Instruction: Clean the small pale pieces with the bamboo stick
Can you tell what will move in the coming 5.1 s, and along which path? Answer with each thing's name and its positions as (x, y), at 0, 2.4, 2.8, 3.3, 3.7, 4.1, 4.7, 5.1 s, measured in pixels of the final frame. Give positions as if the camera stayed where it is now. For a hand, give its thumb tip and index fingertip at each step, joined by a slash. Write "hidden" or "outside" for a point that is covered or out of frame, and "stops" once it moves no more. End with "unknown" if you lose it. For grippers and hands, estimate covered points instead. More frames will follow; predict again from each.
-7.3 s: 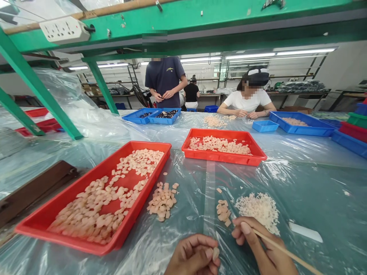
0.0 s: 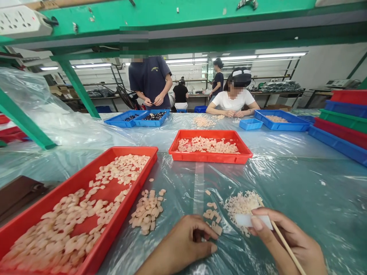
bamboo stick: hidden hidden (288, 233) (295, 235) (301, 236) (307, 238) (301, 239) (293, 250)
flat white strip: hidden hidden (260, 217) (264, 215) (268, 214) (272, 213) (267, 215) (257, 219)
small pale piece: hidden hidden hidden hidden hidden hidden (215, 207) (216, 223)
left hand: (217, 243)/(220, 240) (227, 229)/(227, 220) (221, 238)/(225, 236) unknown

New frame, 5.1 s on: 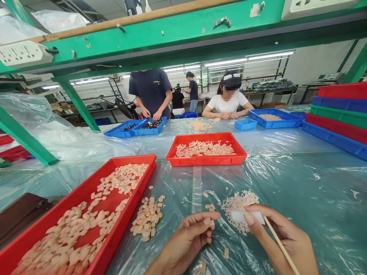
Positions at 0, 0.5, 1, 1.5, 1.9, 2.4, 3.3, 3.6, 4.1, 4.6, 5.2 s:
bamboo stick: (279, 243) (267, 248) (259, 252) (285, 245) (283, 245) (284, 244) (283, 246) (285, 245) (280, 244) (269, 249) (262, 249)
flat white strip: (248, 217) (237, 225) (231, 230) (247, 216) (246, 217) (247, 217) (246, 219) (247, 218) (245, 219) (236, 228) (231, 230)
small pale piece: (212, 224) (217, 224) (216, 228) (217, 248) hidden hidden hidden hidden hidden hidden hidden
small pale piece: hidden hidden hidden hidden hidden hidden hidden (205, 221) (209, 220) (214, 225) (216, 230)
left hand: (215, 220)/(218, 217) (217, 223)/(218, 217) (219, 226)/(220, 220) (219, 244)/(220, 239) (207, 225)/(213, 225) (205, 228)/(216, 227) (203, 221)/(211, 220) (210, 218)/(212, 217) (210, 220)/(211, 212) (217, 226)/(216, 218) (221, 229)/(223, 222)
right hand: (247, 214)/(246, 215) (238, 223)/(236, 223) (229, 230)/(227, 225) (247, 211)/(244, 213) (246, 213)/(242, 215) (246, 212)/(243, 214) (245, 213)/(242, 216) (246, 212)/(243, 216) (244, 214)/(241, 217) (235, 223)/(233, 225) (230, 229)/(228, 225)

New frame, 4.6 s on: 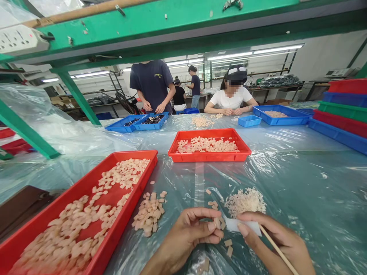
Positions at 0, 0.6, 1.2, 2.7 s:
bamboo stick: (278, 250) (270, 249) (316, 235) (234, 235)
flat white strip: (243, 227) (237, 229) (277, 205) (291, 222)
small pale piece: (218, 223) (220, 228) (203, 208) hidden
left hand: (221, 224)/(220, 215) (226, 228)/(227, 220) (205, 206)/(206, 202) (208, 243)/(219, 238)
right hand: (241, 222)/(238, 223) (235, 227)/(232, 224) (275, 199)/(272, 205) (227, 228)/(215, 226)

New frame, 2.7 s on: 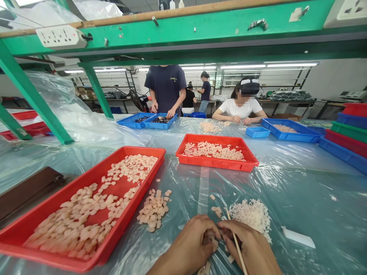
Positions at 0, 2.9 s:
left hand: (210, 246)/(221, 243) (218, 229)/(222, 232)

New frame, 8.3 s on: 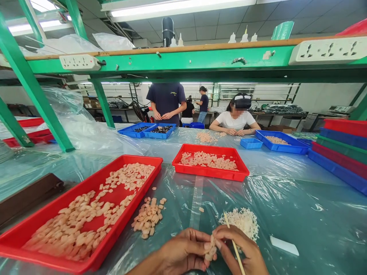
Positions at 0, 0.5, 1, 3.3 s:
bamboo stick: (235, 244) (234, 248) (243, 243) (216, 216)
handful of small pale pieces: (210, 250) (210, 248) (207, 262) (190, 157)
left hand: (216, 245)/(220, 249) (211, 250)/(216, 247) (211, 235)/(216, 257) (189, 146)/(189, 145)
right hand: (219, 240)/(216, 242) (218, 239)/(214, 242) (229, 238)/(224, 237) (213, 211)/(207, 214)

